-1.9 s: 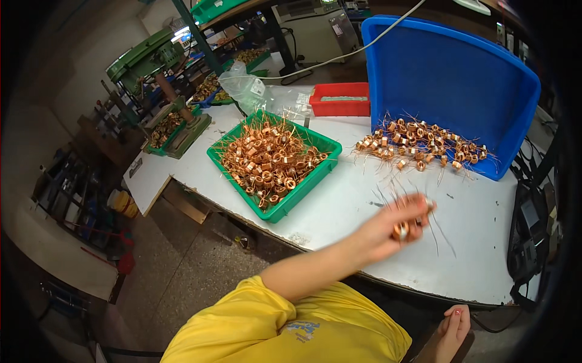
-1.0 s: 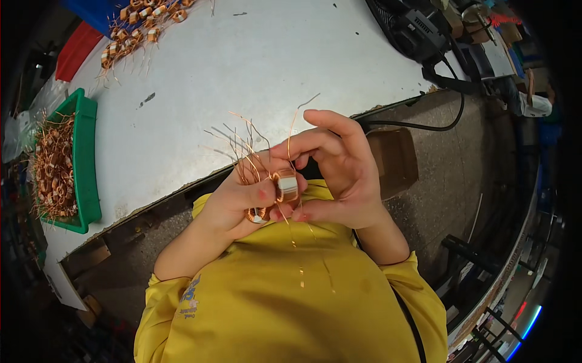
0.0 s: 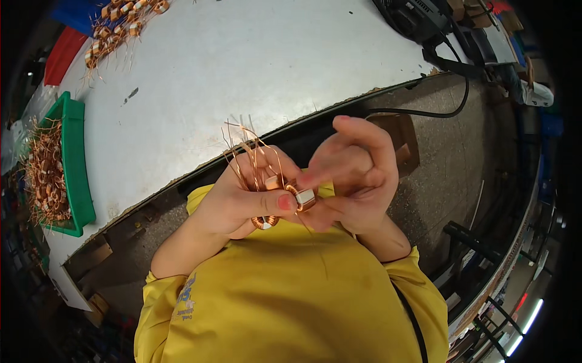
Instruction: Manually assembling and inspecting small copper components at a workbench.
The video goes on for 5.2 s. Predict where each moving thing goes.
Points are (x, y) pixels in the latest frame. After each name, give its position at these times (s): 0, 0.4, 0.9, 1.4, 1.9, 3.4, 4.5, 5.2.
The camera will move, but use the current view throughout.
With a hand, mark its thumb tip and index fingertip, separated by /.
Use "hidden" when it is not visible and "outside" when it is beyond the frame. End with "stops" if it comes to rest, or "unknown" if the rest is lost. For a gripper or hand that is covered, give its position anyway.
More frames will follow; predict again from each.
bunch of copper wire coils: (284, 198) (286, 199) (287, 190) (272, 189) (295, 220) (169, 104) hidden hidden
left hand: (286, 203)/(290, 173) (291, 212)/(294, 177) (307, 199)/(305, 165) (306, 207)/(299, 189) (314, 240)/(303, 221) (190, 98)/(186, 93) unknown
right hand: (310, 237)/(345, 121) (294, 230)/(304, 123) (311, 217)/(342, 125) (296, 175)/(272, 160) (371, 184)/(348, 200) (405, 116)/(394, 132) (385, 112)/(375, 126) (391, 151)/(377, 158)

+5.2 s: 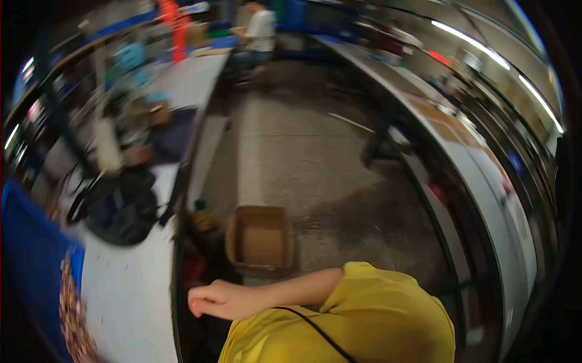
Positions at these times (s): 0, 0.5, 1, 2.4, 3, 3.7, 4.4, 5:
copper coil with white band: hidden hidden hidden (196, 348) (204, 349) (195, 350) (215, 362) outside
right hand: (195, 308)/(201, 314) (208, 298)/(215, 305) (189, 319)/(195, 323) (214, 353)/(170, 325) outside/(167, 339) (213, 360)/(167, 329) (196, 351)/(204, 357) (194, 269)/(200, 286)

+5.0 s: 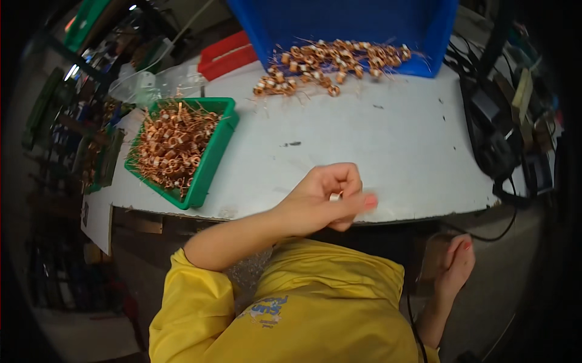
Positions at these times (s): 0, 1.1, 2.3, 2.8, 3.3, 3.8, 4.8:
pair of copper wire coils: hidden hidden (374, 250) (385, 251) (387, 254) (385, 250) (339, 274)
left hand: (364, 207)/(351, 201) (243, 87)/(241, 83) (363, 259)/(392, 230) (379, 257)/(393, 240) (387, 262)/(397, 242) (390, 261)/(391, 246) (339, 288)/(344, 267)
right hand: (470, 239)/(457, 246) (436, 232)/(426, 243) (367, 278)/(405, 209) (381, 289)/(426, 215) (374, 284)/(405, 219) (394, 274)/(423, 217) (507, 255)/(501, 256)

